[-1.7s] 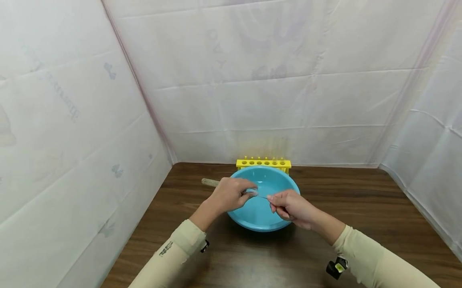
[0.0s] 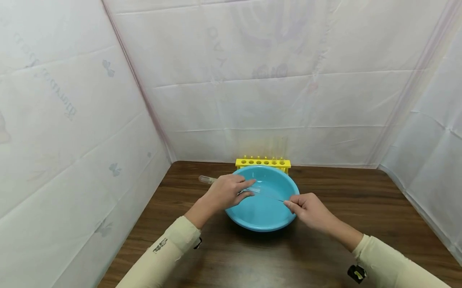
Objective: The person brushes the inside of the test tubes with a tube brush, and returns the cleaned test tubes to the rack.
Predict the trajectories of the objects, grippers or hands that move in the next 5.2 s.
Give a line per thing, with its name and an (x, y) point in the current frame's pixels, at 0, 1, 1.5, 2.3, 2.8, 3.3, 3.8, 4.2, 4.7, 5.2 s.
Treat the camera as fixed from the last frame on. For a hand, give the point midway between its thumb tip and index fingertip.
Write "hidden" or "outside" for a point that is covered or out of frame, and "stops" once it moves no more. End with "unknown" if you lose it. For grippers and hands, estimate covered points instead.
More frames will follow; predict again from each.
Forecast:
clear glass test tube: (230, 185) (218, 180) (213, 187) (210, 192) (208, 184) (203, 181) (206, 179) (211, 169) (217, 173) (237, 163)
wire tube brush with tan bristles: (250, 190) (267, 194) (268, 195) (269, 198) (274, 195) (290, 196) (284, 200) (276, 197) stops
left hand: (249, 190) (238, 188) (235, 193) (231, 201) (228, 191) (221, 185) (218, 177) (217, 163) (214, 159) (233, 152)
right hand: (285, 210) (300, 209) (303, 211) (308, 205) (314, 207) (319, 206) (306, 209) (287, 203) (287, 205) (286, 200)

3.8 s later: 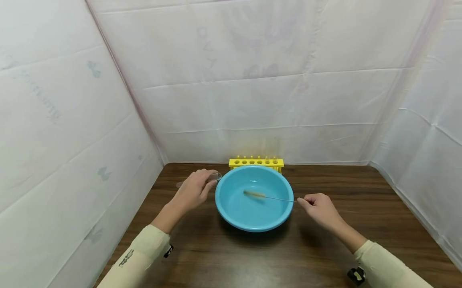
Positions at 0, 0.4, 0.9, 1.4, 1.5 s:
clear glass test tube: (199, 180) (203, 170) (209, 173) (229, 163) (235, 162)
wire tube brush with tan bristles: (277, 198) (269, 196) stops
left hand: (211, 177) (210, 164) (206, 160) (225, 152) (232, 151)
right hand: (299, 207) (281, 202) (280, 204) (279, 199) (280, 198)

